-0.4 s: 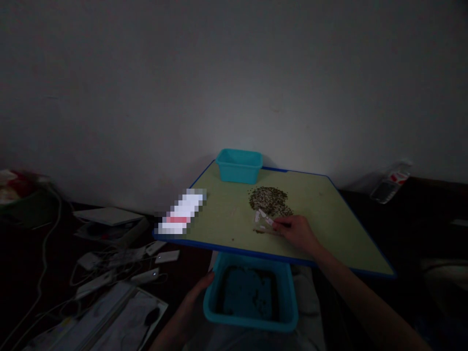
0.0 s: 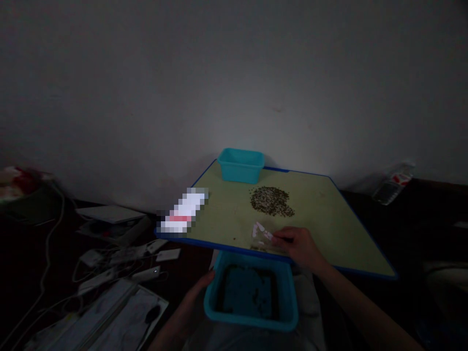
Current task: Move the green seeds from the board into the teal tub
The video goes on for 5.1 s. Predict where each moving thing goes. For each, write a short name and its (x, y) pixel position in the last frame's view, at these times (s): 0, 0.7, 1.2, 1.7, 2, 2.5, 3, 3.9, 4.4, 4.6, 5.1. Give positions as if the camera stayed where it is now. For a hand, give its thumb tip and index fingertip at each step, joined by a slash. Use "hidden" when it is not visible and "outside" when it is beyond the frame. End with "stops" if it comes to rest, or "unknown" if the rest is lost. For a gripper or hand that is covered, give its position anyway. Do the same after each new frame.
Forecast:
small clear plastic scraper: (262, 236) (260, 234) (244, 231) (265, 224) (298, 203) (301, 204) (297, 209) (296, 211) stops
teal plastic tub with seeds: (251, 291) (248, 289) (247, 286) (251, 282) (263, 285) (282, 291) (284, 291) (287, 292) (289, 292) stops
left hand: (217, 273)/(234, 267) (219, 271)/(234, 266) (216, 269)/(232, 264) (220, 267)/(238, 266) (231, 269)/(248, 265) (249, 269)/(261, 273) unknown
right hand: (276, 239)/(272, 241) (273, 239)/(270, 240) (258, 234)/(254, 236) (279, 229)/(275, 229) (311, 208)/(308, 208) (314, 209)/(310, 209) (310, 212)/(306, 211) (309, 215)/(305, 213) stops

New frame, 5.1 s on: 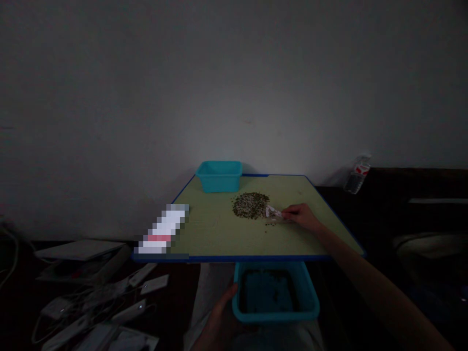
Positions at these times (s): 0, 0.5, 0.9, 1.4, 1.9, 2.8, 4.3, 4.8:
small clear plastic scraper: (273, 214) (273, 216) (273, 215) (273, 217) (273, 217) (271, 210) (267, 237) (268, 201)
teal plastic tub with seeds: (275, 292) (276, 292) (276, 292) (276, 292) (275, 292) hidden (274, 291) (264, 291)
right hand: (284, 215)/(282, 216) (284, 217)/(282, 217) (284, 217)/(282, 218) (284, 218)/(282, 218) (283, 218)/(281, 218) (282, 212)/(279, 212) (281, 239)/(278, 240) (279, 205)/(277, 204)

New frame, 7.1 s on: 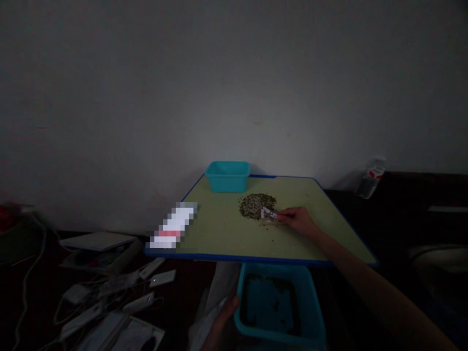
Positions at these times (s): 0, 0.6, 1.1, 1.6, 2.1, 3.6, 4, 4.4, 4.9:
small clear plastic scraper: (268, 215) (268, 218) (272, 221) (270, 240) (269, 243) (275, 212) stops
right hand: (280, 218)/(277, 215) (280, 219)/(276, 218) (284, 224)/(281, 224) (284, 243)/(280, 245) (284, 247)/(280, 249) (288, 217)/(285, 215) stops

